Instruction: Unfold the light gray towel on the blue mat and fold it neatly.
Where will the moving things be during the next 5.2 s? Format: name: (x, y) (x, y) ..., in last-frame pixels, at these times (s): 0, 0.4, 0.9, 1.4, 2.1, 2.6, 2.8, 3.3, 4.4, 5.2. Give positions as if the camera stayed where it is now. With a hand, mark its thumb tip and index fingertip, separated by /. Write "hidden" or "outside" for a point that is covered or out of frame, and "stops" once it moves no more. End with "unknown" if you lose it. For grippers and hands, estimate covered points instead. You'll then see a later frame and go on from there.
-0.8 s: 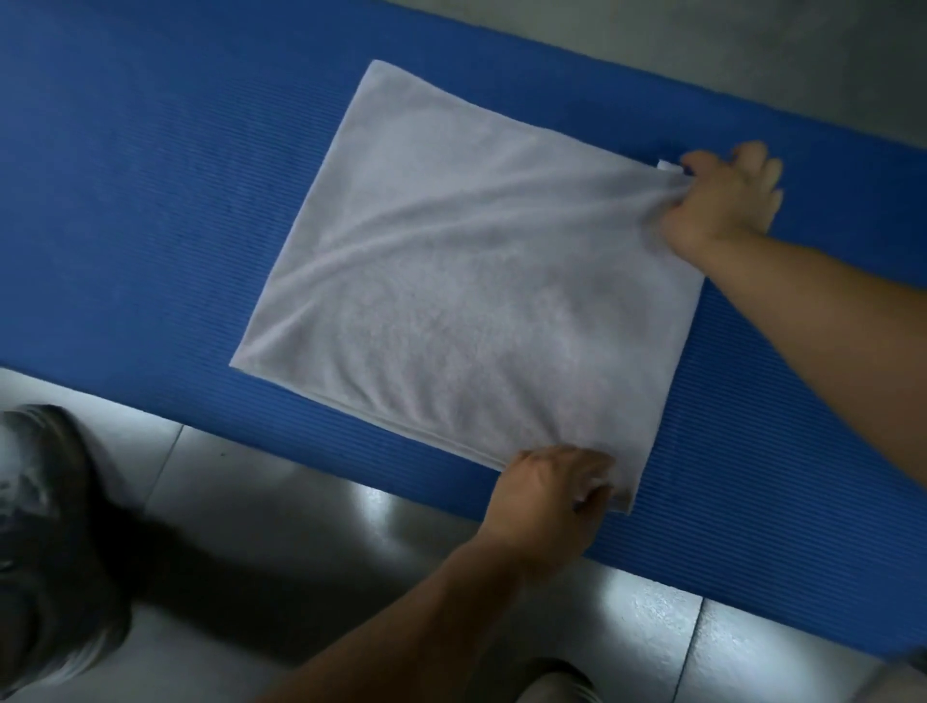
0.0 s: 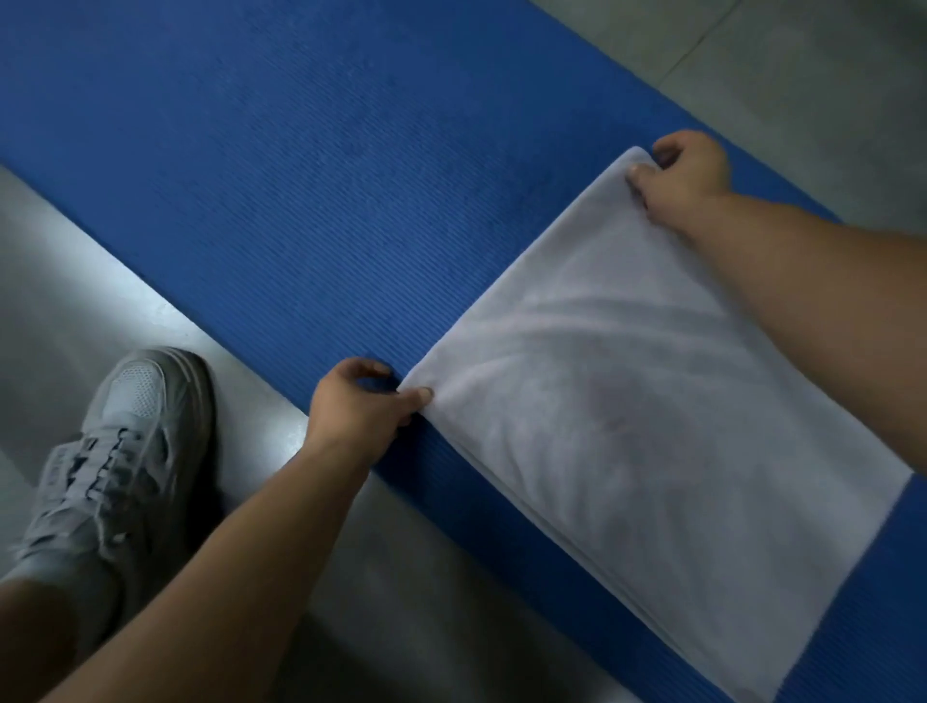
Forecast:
light gray towel with white logo: (652, 420) (646, 395) (593, 337) (651, 386) (650, 390) (673, 413) (663, 411) (639, 392) (585, 315) (585, 317)
left hand: (431, 391)/(395, 378) (398, 381)/(390, 397) (348, 303)/(338, 321) (614, 531)/(595, 523) (677, 650)/(668, 632) (543, 449)/(527, 421) (519, 437)/(500, 430) (481, 415)/(462, 424) (548, 477)/(537, 476) (558, 459)/(518, 385)
right hand: (631, 163)/(650, 151) (628, 124)/(632, 131) (578, 48)/(584, 40) (792, 206)/(801, 184) (858, 344)/(829, 331) (738, 319)/(724, 294) (666, 271)/(647, 253) (658, 247)/(682, 230) (661, 255)/(676, 234) (611, 237)/(639, 187)

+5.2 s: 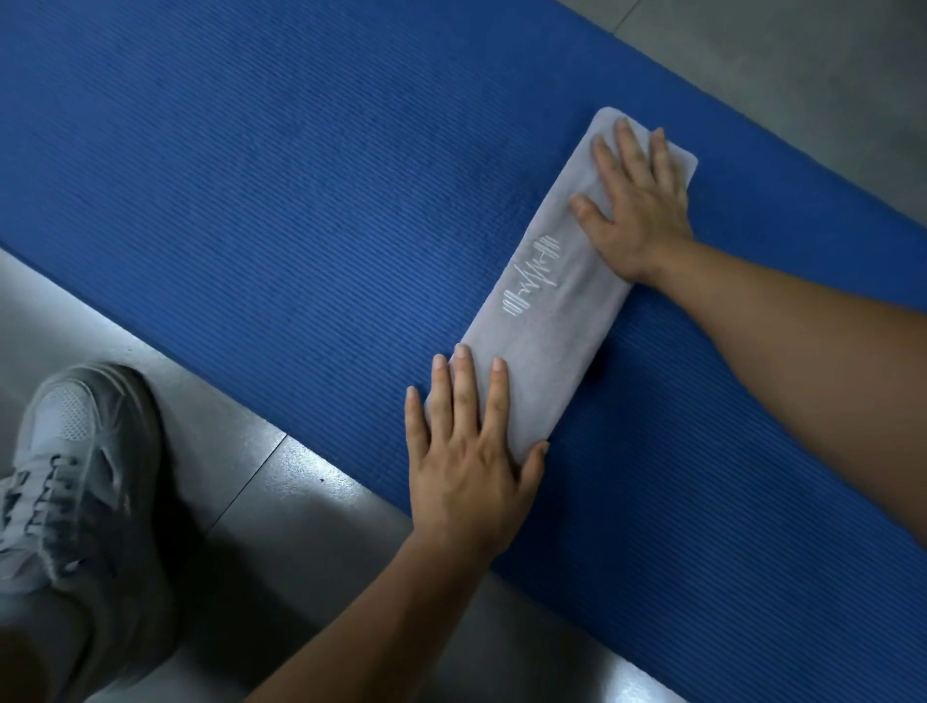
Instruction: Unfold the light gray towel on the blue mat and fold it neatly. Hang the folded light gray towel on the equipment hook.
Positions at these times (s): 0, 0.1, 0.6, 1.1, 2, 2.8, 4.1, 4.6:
light gray towel with white logo: (556, 287) (556, 286) (546, 298) (618, 276) hidden hidden hidden hidden
left hand: (537, 439)/(490, 367) (538, 443)/(491, 366) (530, 262)/(512, 252) (641, 133)/(629, 194) unknown
right hand: (574, 199)/(600, 141) (583, 194)/(600, 145) (566, 326)/(570, 289) (738, 200)/(663, 238) unknown

